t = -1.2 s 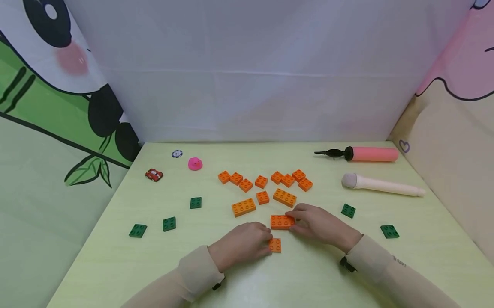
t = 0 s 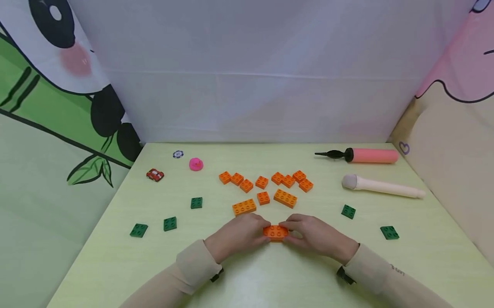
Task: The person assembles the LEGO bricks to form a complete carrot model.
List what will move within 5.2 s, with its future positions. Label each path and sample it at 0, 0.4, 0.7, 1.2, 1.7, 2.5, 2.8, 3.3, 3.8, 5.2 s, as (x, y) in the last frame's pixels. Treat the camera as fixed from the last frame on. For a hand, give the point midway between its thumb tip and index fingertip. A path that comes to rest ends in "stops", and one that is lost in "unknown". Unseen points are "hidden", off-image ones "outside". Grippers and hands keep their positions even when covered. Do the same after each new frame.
long light orange brick: (286, 198) (286, 198) (286, 198) (284, 198) (288, 199) (287, 228) stops
long light orange brick: (244, 207) (244, 207) (244, 207) (244, 207) (244, 207) (244, 207) (244, 207) (244, 207) (246, 208) (262, 227)
left hand: (263, 234) (263, 234) (263, 235) (262, 234) (263, 232) (263, 231) (263, 232) (261, 228) (238, 211) (256, 228)
right hand: (275, 232) (275, 233) (274, 233) (274, 202) (279, 200) (280, 230) stops

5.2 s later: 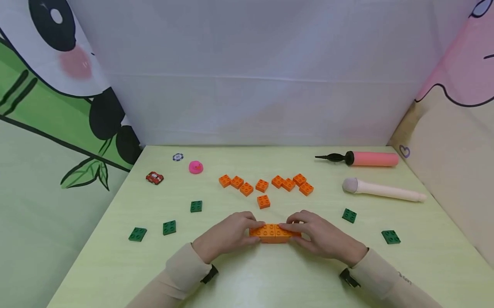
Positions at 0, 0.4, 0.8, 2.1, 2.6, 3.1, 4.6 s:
small orange square brick: (306, 188) (306, 188) (306, 189) (296, 228) stops
right hand: (278, 232) (281, 221) (298, 182) (290, 227) (287, 227) (286, 227) (295, 180)

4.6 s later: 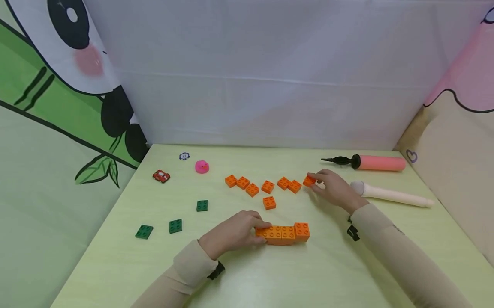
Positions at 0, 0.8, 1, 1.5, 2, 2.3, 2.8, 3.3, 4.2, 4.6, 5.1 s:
small orange square brick: (310, 181) (289, 228) stops
small orange square brick: (269, 203) (269, 203) (269, 203) (269, 203) (269, 203) (269, 203) (269, 203) (270, 203) (273, 226) stops
left hand: (263, 234) (263, 233) (263, 232) (263, 232) (263, 233) (263, 232) (261, 203) (262, 205) (265, 225) (266, 227) (268, 228)
right hand: (302, 181) (283, 230) (283, 231) (282, 231) (283, 232) (288, 230) stops

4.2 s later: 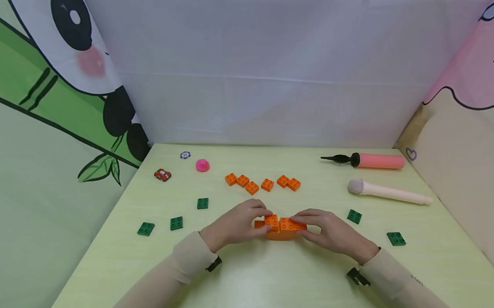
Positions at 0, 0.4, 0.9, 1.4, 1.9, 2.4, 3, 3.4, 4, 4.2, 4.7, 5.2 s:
small orange square brick: (231, 179) (231, 179) (231, 179) (231, 179) (232, 179) (231, 179) (231, 180) (255, 214) (260, 223) stops
left hand: (264, 221) (265, 224) (267, 225) (267, 224) (236, 179) (227, 179) (226, 181) (249, 213) (255, 223) stops

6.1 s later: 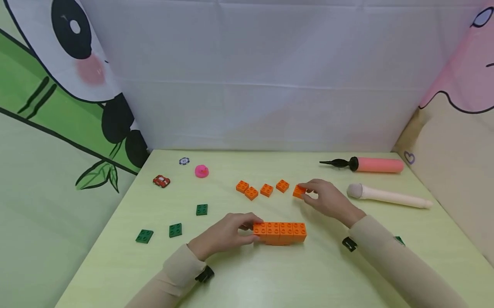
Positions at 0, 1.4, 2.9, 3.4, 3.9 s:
small orange square brick: (299, 192) (296, 225) stops
small orange square brick: (283, 186) (283, 186) (282, 186) (287, 185) (283, 217)
right hand: (291, 193) (288, 226) (273, 186) (279, 185) (279, 219)

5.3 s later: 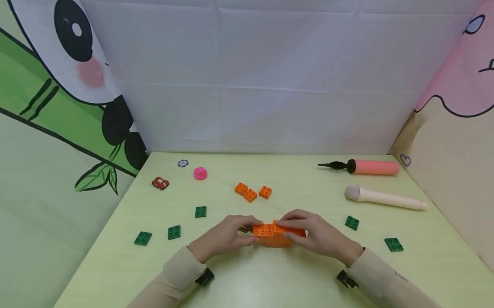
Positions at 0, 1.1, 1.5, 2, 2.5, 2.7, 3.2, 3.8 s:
small orange square brick: (241, 188) (241, 189) (242, 189) (237, 190) (264, 224) stops
left hand: (255, 232) (236, 190) (237, 189) (233, 191) (260, 224) stops
right hand: (273, 229) (286, 228) stops

